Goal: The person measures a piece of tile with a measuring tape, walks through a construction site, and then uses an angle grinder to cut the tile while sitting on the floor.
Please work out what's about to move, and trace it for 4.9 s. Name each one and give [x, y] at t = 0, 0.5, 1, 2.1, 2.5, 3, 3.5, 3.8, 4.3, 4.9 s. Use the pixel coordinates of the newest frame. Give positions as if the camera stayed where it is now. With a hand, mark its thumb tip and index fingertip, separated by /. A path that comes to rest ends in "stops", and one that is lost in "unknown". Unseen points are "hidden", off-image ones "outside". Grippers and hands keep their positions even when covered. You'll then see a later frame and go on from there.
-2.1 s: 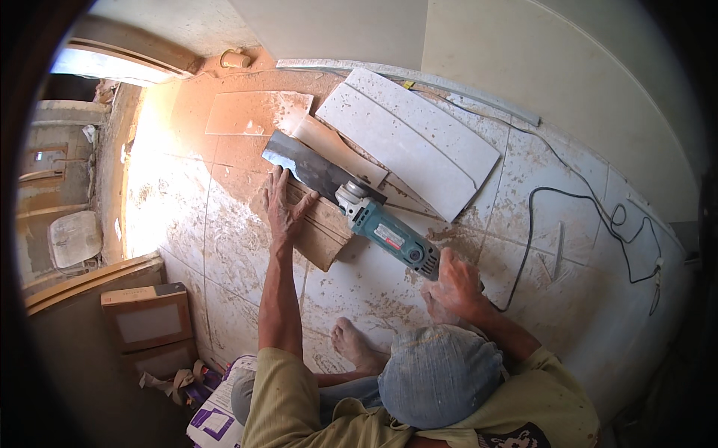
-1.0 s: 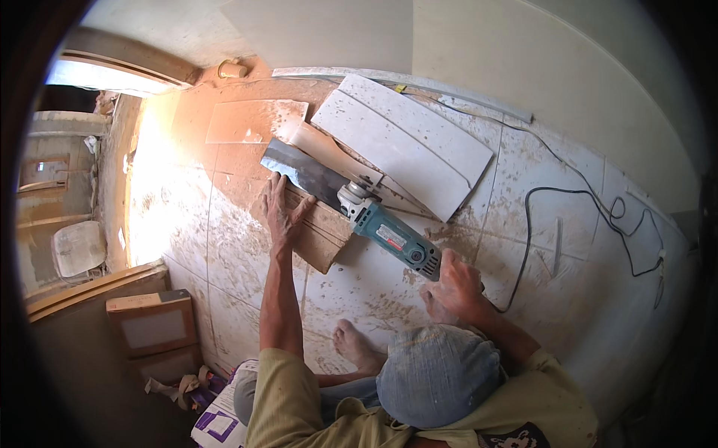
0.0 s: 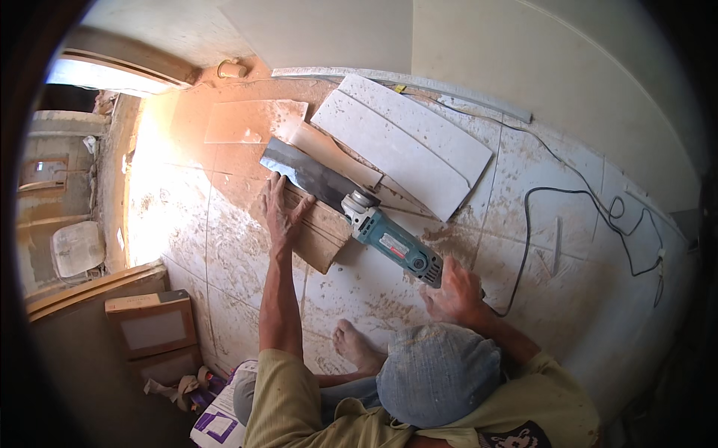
teal angle grinder: [395, 243] [450, 222] [472, 195] [507, 201] [527, 190] [518, 193] [522, 195] [522, 195] [522, 195] [523, 202]
black tile strip: [314, 177] [319, 181] [319, 181] [319, 181] [319, 181] [319, 181] [321, 183] [316, 181] [283, 176] [175, 191]
left hand: [314, 198]/[285, 177] [302, 190]/[273, 174] [479, 247]/[475, 229] [510, 248]/[513, 218] [437, 220]/[436, 192] [257, 163]/[236, 169] [269, 155]/[271, 160] [260, 157]/[262, 157] [223, 146]/[227, 146] [151, 165]/[154, 164]
right hand: [428, 289]/[447, 268] [470, 279]/[492, 261] [488, 256]/[512, 240] [506, 270]/[513, 262] [524, 251]/[533, 240] [517, 247]/[528, 237] [517, 248]/[530, 236] [518, 248]/[530, 234] [516, 244]/[527, 233] [527, 259]/[546, 242]

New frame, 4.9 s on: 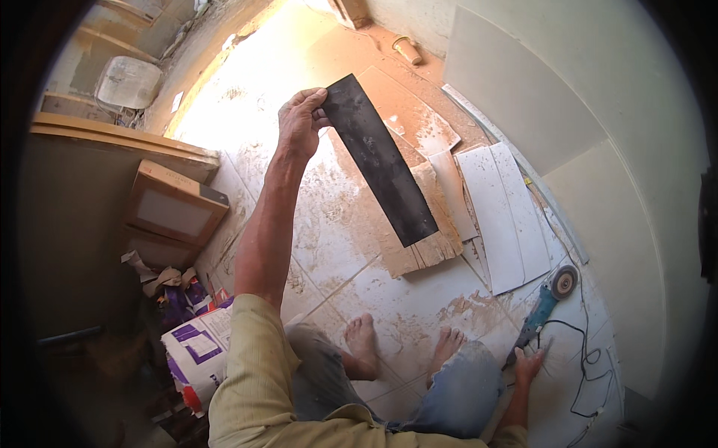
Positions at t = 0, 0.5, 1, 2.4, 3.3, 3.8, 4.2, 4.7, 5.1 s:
teal angle grinder: [542, 310] [598, 373] [598, 373] hidden hidden hidden hidden hidden hidden
black tile strip: [379, 161] hidden hidden hidden outside outside outside outside outside
left hand: [322, 91]/[324, 91] [105, 57]/[119, 55] unknown
right hand: [519, 350]/[537, 347] [436, 433]/[513, 313] unknown

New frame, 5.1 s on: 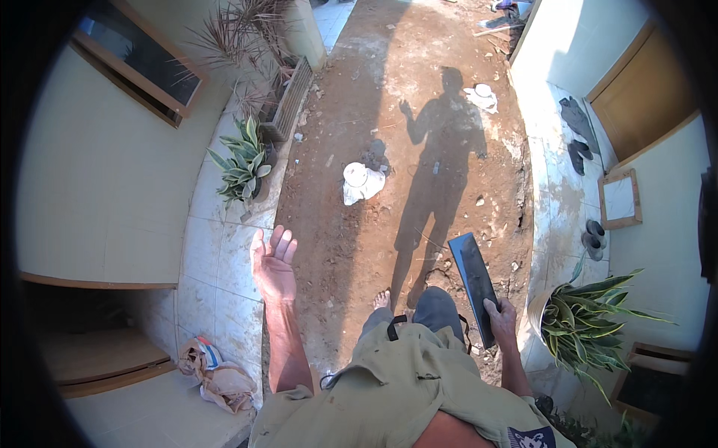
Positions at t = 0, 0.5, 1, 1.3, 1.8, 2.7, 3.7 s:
black tile strip: [477, 286] [472, 116] [387, 9] outside outside outside outside
left hand: [259, 242]/[264, 228] [359, 94]/[360, 100] [387, 4]/[389, 8] outside outside outside outside
right hand: [487, 301]/[490, 305] [480, 121]/[485, 130] [401, 12]/[404, 17] outside outside outside outside

